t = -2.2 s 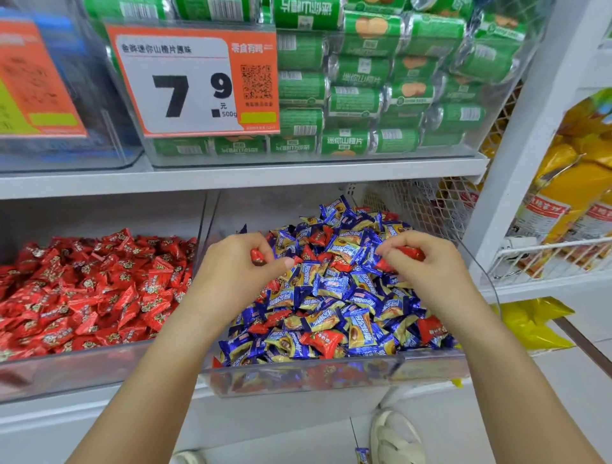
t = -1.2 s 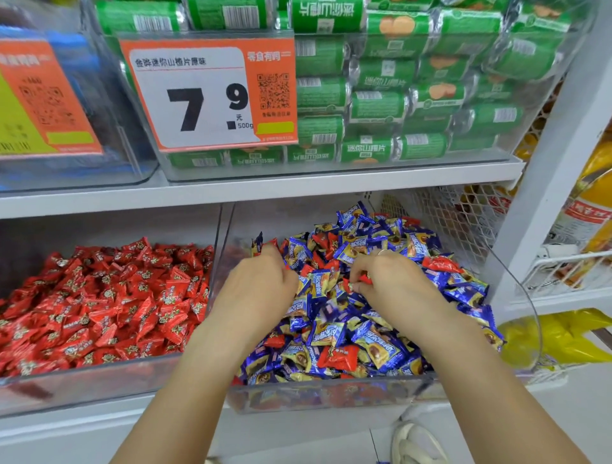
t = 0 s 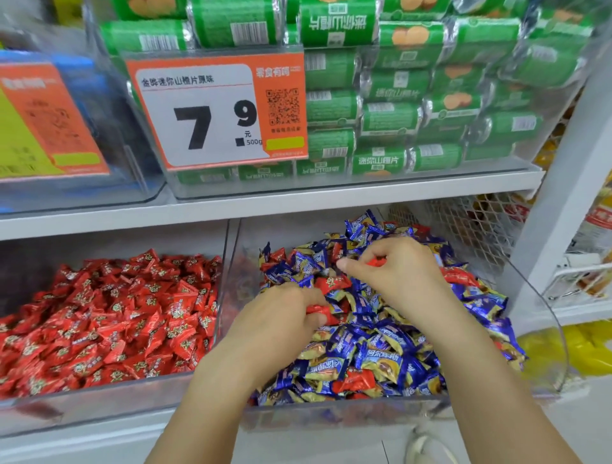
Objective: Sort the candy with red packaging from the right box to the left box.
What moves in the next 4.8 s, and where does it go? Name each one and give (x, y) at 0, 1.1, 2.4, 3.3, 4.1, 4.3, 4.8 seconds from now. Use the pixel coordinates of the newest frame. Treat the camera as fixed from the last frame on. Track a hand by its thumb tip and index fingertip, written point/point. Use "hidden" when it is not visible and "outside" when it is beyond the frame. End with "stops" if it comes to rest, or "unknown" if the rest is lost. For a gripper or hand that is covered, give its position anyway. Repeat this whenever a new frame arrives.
bunch of red wrapped candies: (319, 313) (320, 293) (94, 302) hidden hidden hidden hidden
bunch of red wrapped candies: (377, 262) (368, 291) (112, 288) hidden hidden hidden hidden
left hand: (329, 305)/(332, 299) (310, 299)/(325, 274) (108, 299)/(112, 282) (246, 293)/(225, 263) (238, 298)/(224, 263) (252, 284)/(231, 258) (355, 316)/(341, 308)
right hand: (336, 259)/(358, 277) (336, 291)/(341, 288) (85, 302)/(101, 277) (449, 294)/(484, 275) (261, 272)/(271, 251) (350, 273)/(346, 262) (378, 328)/(373, 320)

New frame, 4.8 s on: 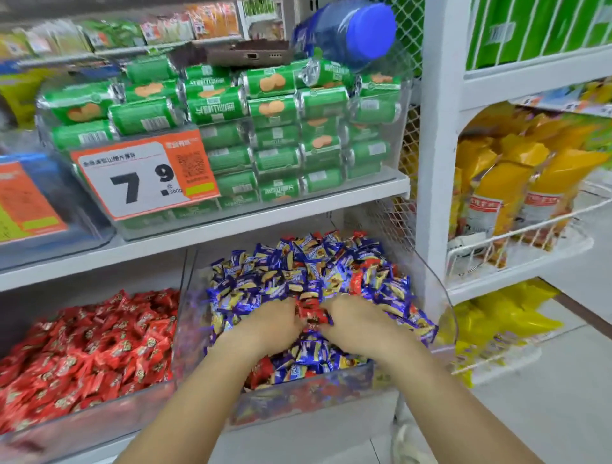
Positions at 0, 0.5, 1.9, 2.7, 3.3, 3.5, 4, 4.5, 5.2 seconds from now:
bunch of red wrapped candies: hidden hidden (270, 336) (295, 317) (264, 300) (259, 308) (309, 337) (256, 293) (251, 329)
bunch of red wrapped candies: hidden hidden (305, 332) (316, 309) (361, 275) (357, 275) (344, 299) (360, 275) (313, 312)
left hand: (304, 316)/(295, 312) (291, 336)/(282, 324) (291, 347)/(289, 310) (311, 315)/(297, 294) (270, 296)/(275, 293) (281, 302)/(274, 305) (324, 345)/(310, 301) (268, 292)/(272, 279) (265, 325)/(253, 306)
right hand: (321, 322)/(320, 317) (343, 337)/(340, 302) (304, 351)/(298, 325) (302, 314)/(299, 288) (356, 282)/(357, 280) (351, 277)/(362, 297) (343, 326)/(323, 285) (348, 280)/(349, 277) (293, 323)/(301, 315)

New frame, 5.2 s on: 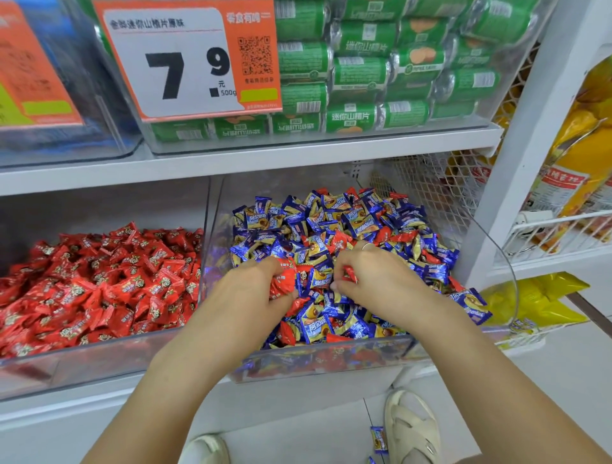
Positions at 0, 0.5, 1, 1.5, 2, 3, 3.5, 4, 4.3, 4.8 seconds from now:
bunch of red wrapped candies: (283, 282) (307, 308) (251, 248) (67, 268) hidden hidden hidden hidden hidden hidden
bunch of red wrapped candies: (348, 274) (371, 248) (357, 243) (109, 241) hidden hidden hidden hidden hidden hidden
bunch of red wrapped candies: hidden hidden hidden hidden hidden hidden hidden (310, 273) (297, 247) (334, 303)
bunch of red wrapped candies: hidden hidden hidden hidden hidden hidden hidden (356, 272) (357, 273) (378, 269)
left hand: (300, 280)/(284, 258) (319, 308)/(307, 288) (271, 249)/(270, 232) (101, 254)/(99, 257) (166, 242)/(175, 233) (287, 283)/(309, 239) (265, 263)/(310, 226) (334, 264)/(300, 258) (303, 245)/(293, 245) (354, 326)/(345, 277)
right hand: (326, 282)/(334, 275) (364, 238)/(351, 241) (346, 242)/(349, 242) (91, 243)/(97, 231) (296, 226)/(287, 227) (359, 286)/(348, 245) (355, 272)/(329, 221) (355, 276)/(338, 249) (361, 285)/(336, 246) (381, 273)/(373, 262)

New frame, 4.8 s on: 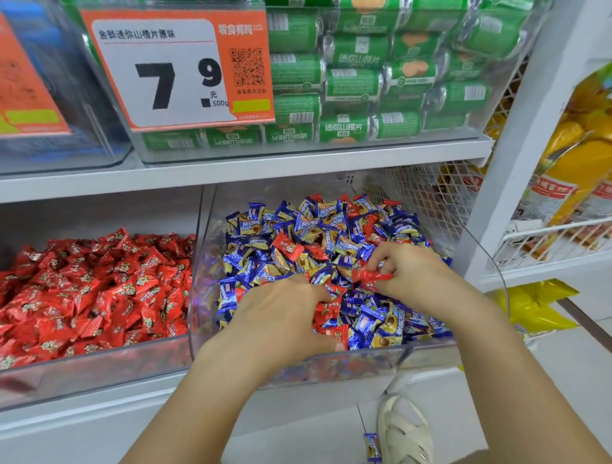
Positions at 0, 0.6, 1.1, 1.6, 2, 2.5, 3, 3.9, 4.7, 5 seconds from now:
bunch of red wrapped candies: (327, 312) (288, 269) (265, 264) (303, 279) (302, 255) (298, 255) (283, 250) hidden hidden hidden
bunch of red wrapped candies: (371, 276) (380, 266) (367, 268) (336, 284) (358, 244) (328, 256) (322, 276) (139, 253) hidden hidden
left hand: (347, 336)/(338, 286) (298, 275)/(291, 263) (284, 245)/(276, 253) (314, 270)/(313, 257) (304, 249)/(296, 248) (300, 252)/(296, 233) (300, 242)/(289, 229) (53, 281)/(43, 234) (213, 260)/(188, 217) (209, 269)/(188, 215)
right hand: (374, 281)/(366, 269) (389, 260)/(370, 258) (361, 270)/(370, 262) (319, 292)/(320, 288) (341, 251)/(354, 248) (319, 261)/(320, 254) (312, 279)/(321, 278) (113, 261)/(123, 227) (379, 213)/(384, 211) (357, 190)/(367, 198)

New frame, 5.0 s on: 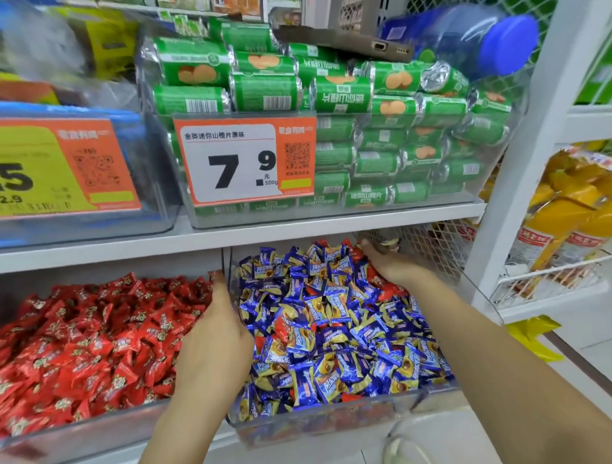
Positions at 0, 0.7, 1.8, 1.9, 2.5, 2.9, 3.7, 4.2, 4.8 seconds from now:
bunch of red wrapped candies: hidden hidden (324, 322) (324, 318) (283, 296) (302, 298) (318, 316) (288, 296) (301, 271)
bunch of red wrapped candies: hidden hidden (351, 331) (354, 330) (372, 306) (387, 303) (415, 297) (378, 322) (364, 262)
left hand: (232, 318)/(212, 265) (240, 295)/(235, 268) (346, 329)/(345, 311) (346, 324)/(347, 307) (304, 287)/(289, 293) (321, 286)/(301, 305) (327, 308)/(320, 307) (298, 287)/(289, 269) (291, 292)/(310, 259)
right hand: (363, 236)/(369, 242) (356, 268)/(333, 279) (341, 334)/(331, 309) (343, 329)/(335, 308) (353, 309)/(350, 312) (422, 283)/(411, 271) (405, 299)/(404, 303) (358, 333)/(360, 316) (352, 262)/(355, 266)

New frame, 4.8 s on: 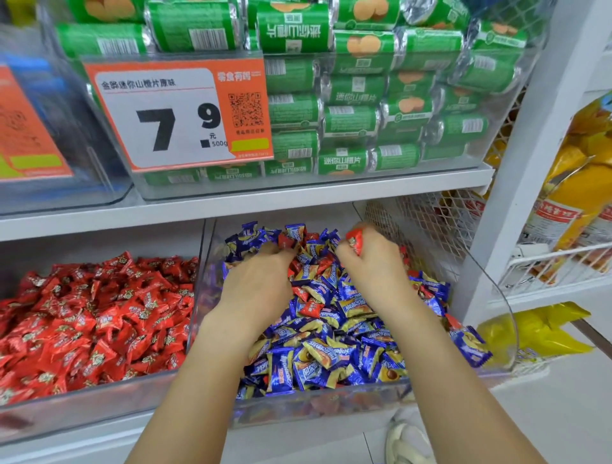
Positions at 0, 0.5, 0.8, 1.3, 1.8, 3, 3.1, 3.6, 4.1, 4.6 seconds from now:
bunch of red wrapped candies: (288, 251) (295, 290) (270, 296) (293, 280) (306, 280) (186, 277) (147, 285) hidden hidden hidden
bunch of red wrapped candies: (355, 241) (334, 274) (394, 286) (353, 298) (330, 287) (313, 259) (279, 263) hidden hidden hidden
red wrapped candy: hidden hidden hidden hidden hidden (230, 354) (230, 354) (230, 354) (230, 354) (326, 297)
left hand: (276, 273)/(298, 238) (293, 301)/(310, 288) (286, 294)/(290, 289) (308, 272)/(296, 271) (314, 299)/(314, 252) (211, 279)/(205, 274) (169, 287)/(164, 284) (28, 278)/(36, 272) (180, 283)/(172, 258) (209, 299)/(197, 266)
right hand: (341, 241)/(346, 245) (322, 284)/(325, 290) (379, 292)/(383, 304) (332, 298)/(340, 299) (316, 290)/(317, 288) (300, 260)/(305, 268) (260, 270)/(275, 279) (67, 293)/(94, 258) (241, 289)/(239, 273) (310, 299)/(304, 285)

